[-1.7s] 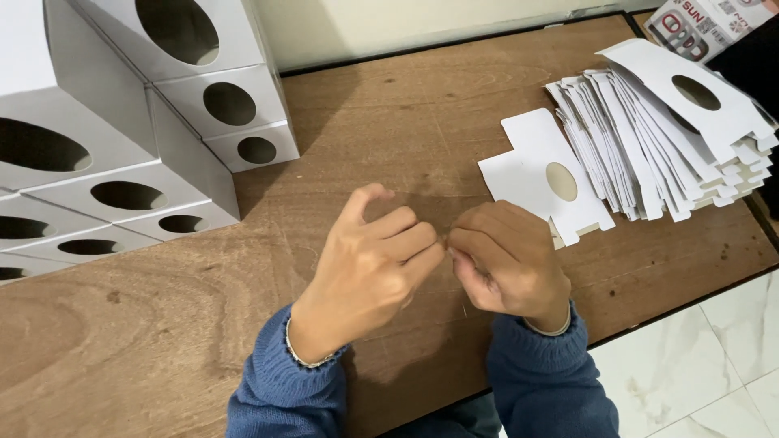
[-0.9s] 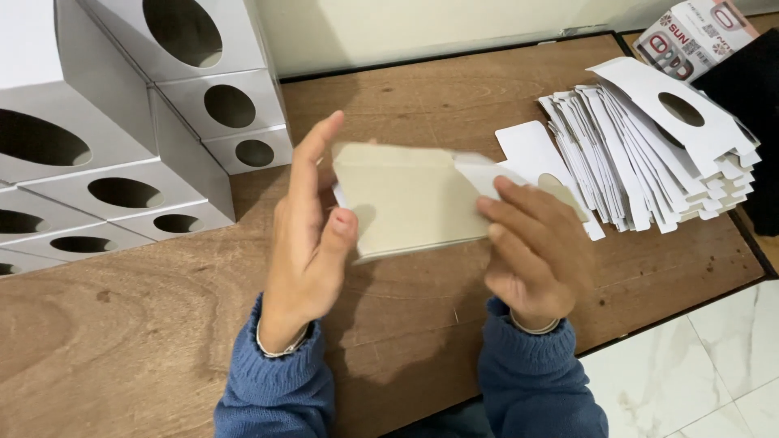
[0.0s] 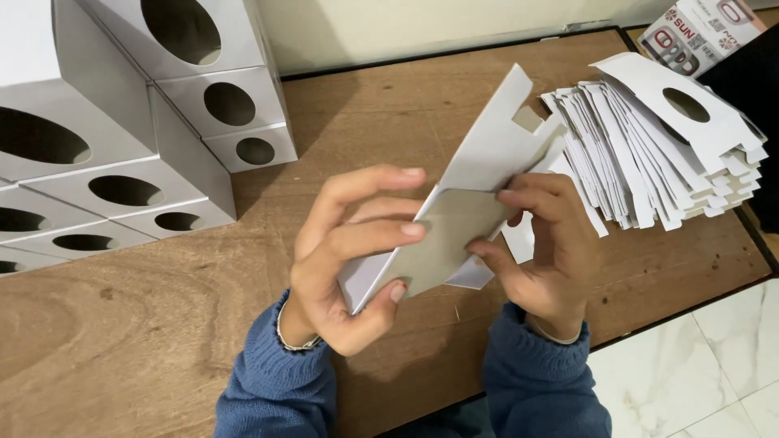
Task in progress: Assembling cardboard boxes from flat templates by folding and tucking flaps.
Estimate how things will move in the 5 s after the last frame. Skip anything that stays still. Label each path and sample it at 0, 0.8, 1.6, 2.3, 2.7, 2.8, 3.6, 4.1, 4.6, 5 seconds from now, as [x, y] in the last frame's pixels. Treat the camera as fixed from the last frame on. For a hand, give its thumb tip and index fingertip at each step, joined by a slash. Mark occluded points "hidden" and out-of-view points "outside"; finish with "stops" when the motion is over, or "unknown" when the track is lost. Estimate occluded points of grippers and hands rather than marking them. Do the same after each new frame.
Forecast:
white cardboard box with oval window: [463, 201] [489, 179] [486, 188] [468, 197] [475, 196] [477, 201] [497, 192] [477, 192] [466, 188] [492, 206]
left hand: [395, 273]/[413, 228] [406, 221]/[435, 183] [401, 228]/[403, 247] [428, 239]/[416, 251] [437, 234]/[435, 239] [438, 235]/[439, 244] [459, 232]/[440, 240] [416, 213]/[375, 168] [354, 206]/[410, 200] [418, 228]/[428, 226]
right hand: [468, 242]/[506, 197] [472, 240]/[495, 207] [513, 226]/[509, 231] [483, 241]/[486, 249] [486, 236]/[484, 241] [469, 245]/[472, 230] [460, 232]/[462, 242] [531, 185]/[591, 156] [498, 243]/[477, 210] [486, 223]/[531, 201]

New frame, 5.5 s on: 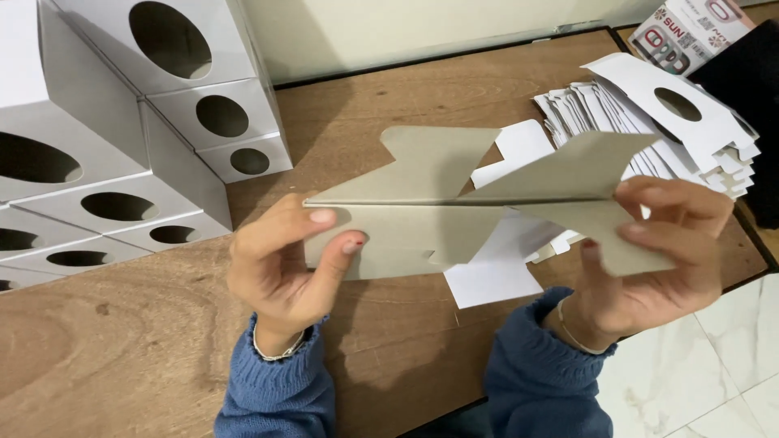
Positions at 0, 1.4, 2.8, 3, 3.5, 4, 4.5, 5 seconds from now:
white cardboard box with oval window: [475, 213] [459, 238] [457, 262] [463, 262] [445, 257] [457, 263] [443, 261] [432, 259]
left hand: [357, 233]/[318, 219] [318, 229]/[344, 220] [359, 271]/[358, 272] [370, 276]/[368, 268] [369, 279]/[360, 268] [385, 275]/[368, 258] [387, 273]/[361, 278] [401, 271]/[376, 267]
right hand: [588, 232]/[629, 236] [623, 226]/[596, 217] [599, 242]/[587, 241] [610, 238]/[594, 233] [556, 248]/[551, 240] [556, 250]/[561, 238] [517, 247]/[524, 245] [478, 253]/[486, 249]

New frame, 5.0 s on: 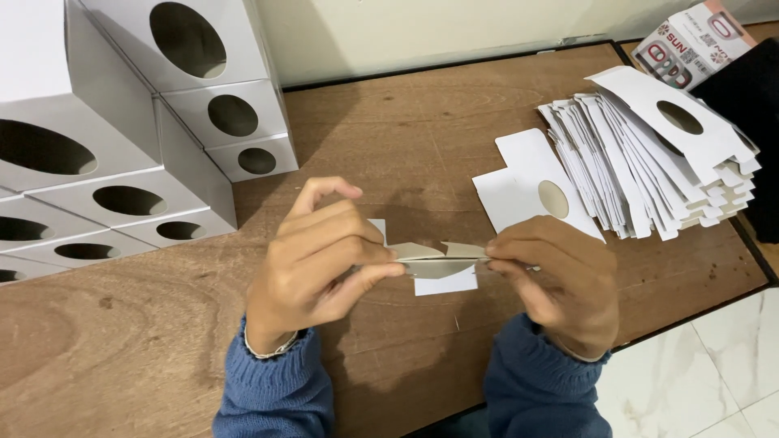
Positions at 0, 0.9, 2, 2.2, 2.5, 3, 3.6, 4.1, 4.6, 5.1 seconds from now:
white cardboard box with oval window: [438, 262] [434, 247] [437, 242] [435, 242] [441, 245] [431, 257] [424, 250] [433, 198] [466, 173] [440, 164]
left hand: [409, 273]/[384, 269] [396, 228]/[383, 235] [389, 223]/[399, 251] [388, 226]/[402, 256] [411, 224]/[413, 248] [399, 230]/[410, 251] [403, 223]/[396, 253] [374, 200]/[336, 173] [435, 226]/[366, 121] [344, 197]/[351, 166]
right hand: [484, 258]/[492, 254] [481, 229]/[471, 235] [463, 236]/[459, 243] [456, 242]/[455, 243] [460, 235]/[453, 242] [444, 239]/[440, 243] [441, 244]/[440, 245] [512, 213]/[511, 214] [516, 239]/[514, 201] [496, 234]/[499, 219]

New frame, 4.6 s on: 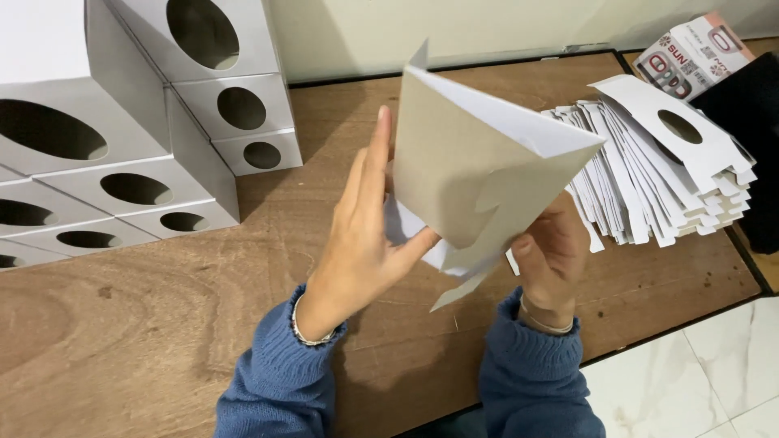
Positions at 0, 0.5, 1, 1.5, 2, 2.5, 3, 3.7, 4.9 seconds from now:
white cardboard box with oval window: [475, 170] [448, 162] [436, 144] [466, 182] [463, 196] [442, 197] [420, 192] [423, 175] [444, 159]
left hand: [443, 221]/[380, 116] [353, 190]/[361, 161] [330, 163]/[364, 166] [371, 144]/[270, 86] [396, 189]/[398, 168] [431, 248]/[409, 212] [416, 224]/[406, 197] [402, 190]/[368, 151] [447, 232]/[421, 218]
right hand: [522, 236]/[520, 200] [501, 233]/[505, 218] [510, 194]/[515, 182] [533, 187]/[554, 166] [524, 203]/[540, 180] [518, 196]/[523, 177] [476, 257]/[476, 209] [462, 235]/[485, 193] [474, 202]/[501, 227]

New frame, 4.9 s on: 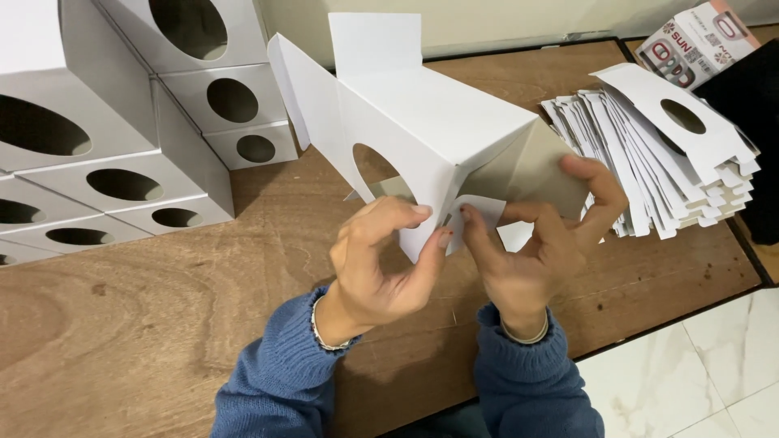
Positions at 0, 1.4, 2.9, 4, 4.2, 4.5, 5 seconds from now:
white cardboard box with oval window: [438, 152] [411, 171] [446, 152] [460, 231] [466, 220] [476, 220] [478, 145]
left hand: [442, 228]/[415, 214] [408, 220]/[393, 187] [435, 258]/[481, 213] [446, 267]/[441, 222] [461, 258]/[440, 215] [461, 264]/[437, 207] [466, 236]/[404, 162]
right hand: [470, 197]/[498, 222] [457, 249]/[482, 214] [565, 259]/[566, 147] [470, 295]/[520, 194] [483, 215]/[510, 187] [552, 218]/[544, 195] [559, 223]/[585, 208]

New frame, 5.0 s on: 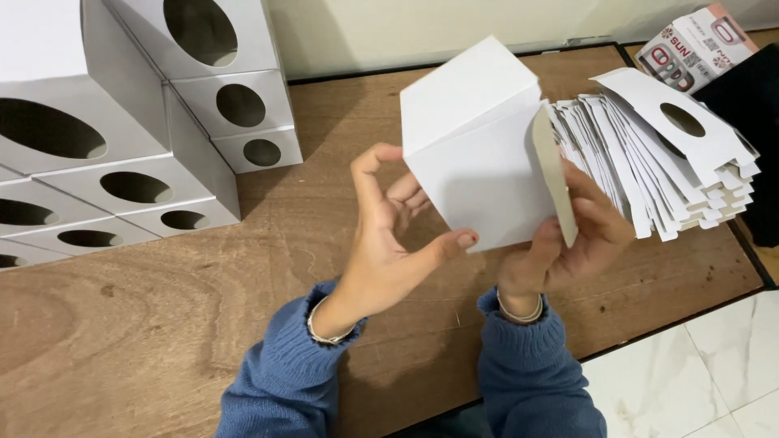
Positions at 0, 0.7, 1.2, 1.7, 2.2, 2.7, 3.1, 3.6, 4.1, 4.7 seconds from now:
white cardboard box with oval window: [481, 146] [486, 121] [488, 127] [485, 133] [473, 134] [466, 135] [458, 130] [476, 137] [437, 126] [402, 123]
left hand: [469, 234]/[409, 162] [442, 210]/[403, 164] [440, 219]/[403, 165] [425, 218]/[394, 164] [440, 231]/[385, 163] [439, 227]/[383, 162] [436, 225]/[372, 167] [445, 236]/[391, 172] [410, 184]/[366, 128] [428, 217]/[359, 151]
right hand: [560, 221]/[584, 206] [576, 222]/[597, 233] [536, 229]/[559, 207] [517, 238]/[544, 224] [502, 233]/[527, 226] [501, 251]/[516, 235] [498, 244]/[521, 233] [520, 234]/[571, 210] [484, 218]/[525, 168] [428, 182]/[488, 118]

